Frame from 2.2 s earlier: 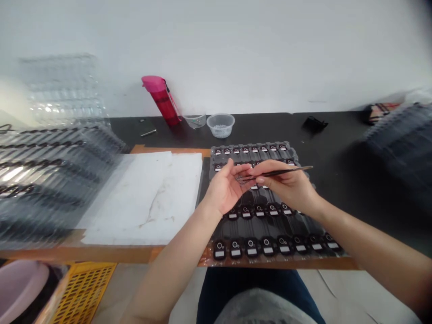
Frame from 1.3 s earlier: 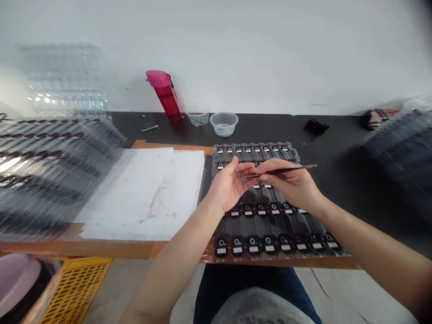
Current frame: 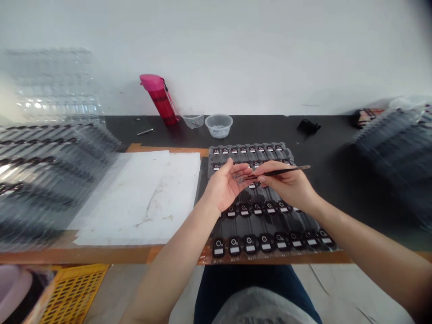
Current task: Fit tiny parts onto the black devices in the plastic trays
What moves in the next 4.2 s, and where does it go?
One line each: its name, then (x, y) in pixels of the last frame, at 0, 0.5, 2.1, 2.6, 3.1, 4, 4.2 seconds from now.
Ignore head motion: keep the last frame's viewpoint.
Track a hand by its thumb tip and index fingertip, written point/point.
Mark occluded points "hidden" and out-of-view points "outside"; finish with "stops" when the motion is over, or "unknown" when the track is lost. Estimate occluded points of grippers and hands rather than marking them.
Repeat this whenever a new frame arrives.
black tweezers: (275, 172) (290, 167) (335, 179) (330, 179) (330, 180) (337, 176) (330, 184)
right hand: (260, 177)/(256, 173) (268, 172)/(263, 168) (317, 178)/(312, 175) (315, 179)/(309, 176) (313, 179)/(309, 177) (317, 181)/(308, 176) (310, 188)/(302, 183)

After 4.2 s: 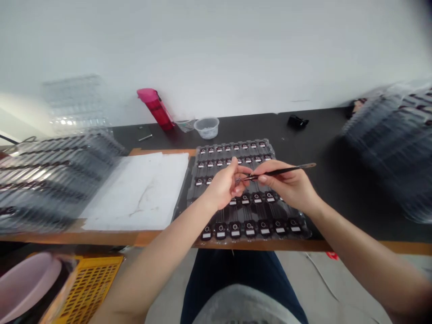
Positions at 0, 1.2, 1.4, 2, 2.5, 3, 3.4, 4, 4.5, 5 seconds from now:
black tweezers: (278, 172) (275, 174) (296, 162) (293, 163) (291, 164) (292, 163) (310, 162) (279, 175) (276, 175) (283, 164)
left hand: (237, 156)/(251, 172) (237, 161)/(251, 179) (244, 164)/(252, 178) (260, 176)/(264, 173) (262, 177)/(265, 174) (262, 176)/(265, 177) (256, 153)/(263, 168) (244, 153)/(257, 173) (243, 154)/(257, 174) (247, 170)/(247, 172)
right hand: (261, 177)/(256, 173) (259, 180)/(255, 176) (276, 166)/(274, 162) (277, 166)/(275, 164) (276, 167)/(274, 164) (277, 166)/(276, 164) (289, 163)/(286, 160) (261, 180)/(257, 177) (259, 179)/(255, 175) (267, 166)/(264, 164)

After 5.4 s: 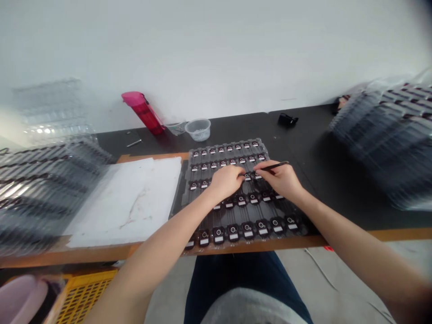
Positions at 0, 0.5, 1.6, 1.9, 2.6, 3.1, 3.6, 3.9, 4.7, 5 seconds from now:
black tweezers: (270, 167) (268, 168) (269, 169) (271, 168) (272, 167) (270, 168) (281, 162) (282, 162) (276, 148) (196, 159)
left hand: (243, 176)/(247, 175) (245, 176)/(247, 176) (245, 177)/(250, 177) (245, 177)/(250, 178) (245, 177)/(250, 177) (245, 177)/(250, 176) (248, 178)/(249, 178) (249, 178)/(249, 178) (185, 158)/(206, 160) (167, 156)/(185, 157)
right hand: (258, 170)/(255, 170) (258, 171)/(255, 172) (258, 172)/(255, 172) (260, 172)/(257, 171) (260, 171)/(257, 170) (259, 171)/(256, 171) (266, 167)/(263, 165) (268, 165)/(265, 163) (263, 151)/(258, 149) (189, 163)/(187, 162)

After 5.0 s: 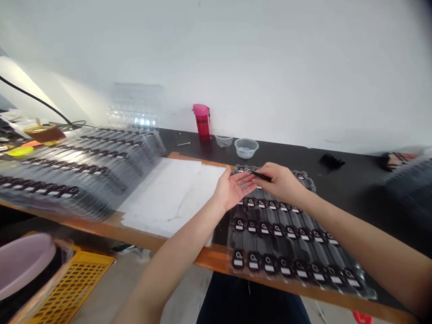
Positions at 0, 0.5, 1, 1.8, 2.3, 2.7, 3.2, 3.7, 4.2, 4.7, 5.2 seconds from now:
black tweezers: (262, 176) (219, 167) (210, 168) (212, 165) (211, 168) (217, 159) (228, 120) (246, 124) (309, 171) (263, 179) (256, 179)
left hand: (229, 165)/(247, 172) (209, 160)/(222, 164) (203, 164)/(218, 165) (200, 164)/(211, 166) (201, 163)/(214, 164) (205, 166)/(216, 166) (216, 177)/(216, 169) (219, 180)/(218, 168) (230, 171)/(233, 167) (229, 169)/(238, 169) (229, 169)/(240, 168)
right hand: (256, 179)/(251, 177) (226, 174)/(225, 175) (220, 174)/(221, 175) (218, 173)/(216, 174) (216, 174)/(215, 176) (216, 169)/(216, 169) (222, 128)/(224, 129) (241, 125)/(241, 128) (290, 172)/(290, 173) (250, 183)/(246, 181) (245, 185)/(239, 183)

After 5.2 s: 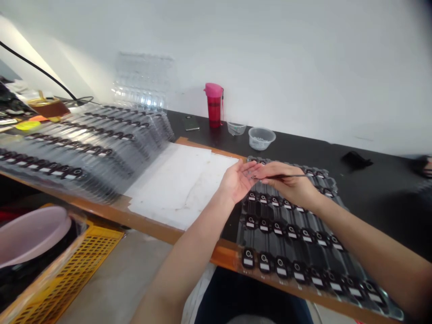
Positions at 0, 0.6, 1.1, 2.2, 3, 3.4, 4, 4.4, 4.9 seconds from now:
black tweezers: (279, 176) (278, 176) (291, 158) (363, 180) (341, 195) (335, 195) (332, 195) (332, 195) (382, 196)
left hand: (243, 161)/(256, 161) (243, 161)/(256, 162) (252, 165)/(258, 168) (262, 169)/(263, 173) (300, 203)/(297, 204) (299, 204)/(300, 205) (301, 205)/(302, 205) (302, 206)/(301, 208) (306, 201)/(304, 203)
right hand: (265, 181)/(257, 178) (263, 181)/(255, 179) (271, 163)/(268, 160) (331, 182)/(326, 176) (320, 199)/(318, 196) (317, 199)/(315, 197) (315, 200)/(313, 197) (315, 201)/(313, 198) (355, 195)/(348, 192)

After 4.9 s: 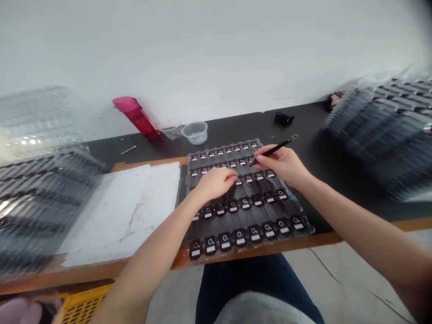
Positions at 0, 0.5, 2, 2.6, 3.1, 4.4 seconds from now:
black tweezers: (274, 149) (260, 149) (242, 164) (237, 170) (237, 171) (238, 157)
left hand: (236, 177)/(240, 178) (205, 159)/(217, 167) (220, 180)/(226, 181) (223, 186)/(230, 183) (223, 186)/(230, 182) (204, 159)/(218, 168)
right hand: (255, 158)/(257, 156) (238, 160)/(239, 157) (230, 174)/(228, 171) (230, 178)/(226, 178) (229, 179)/(226, 179) (221, 166)/(221, 162)

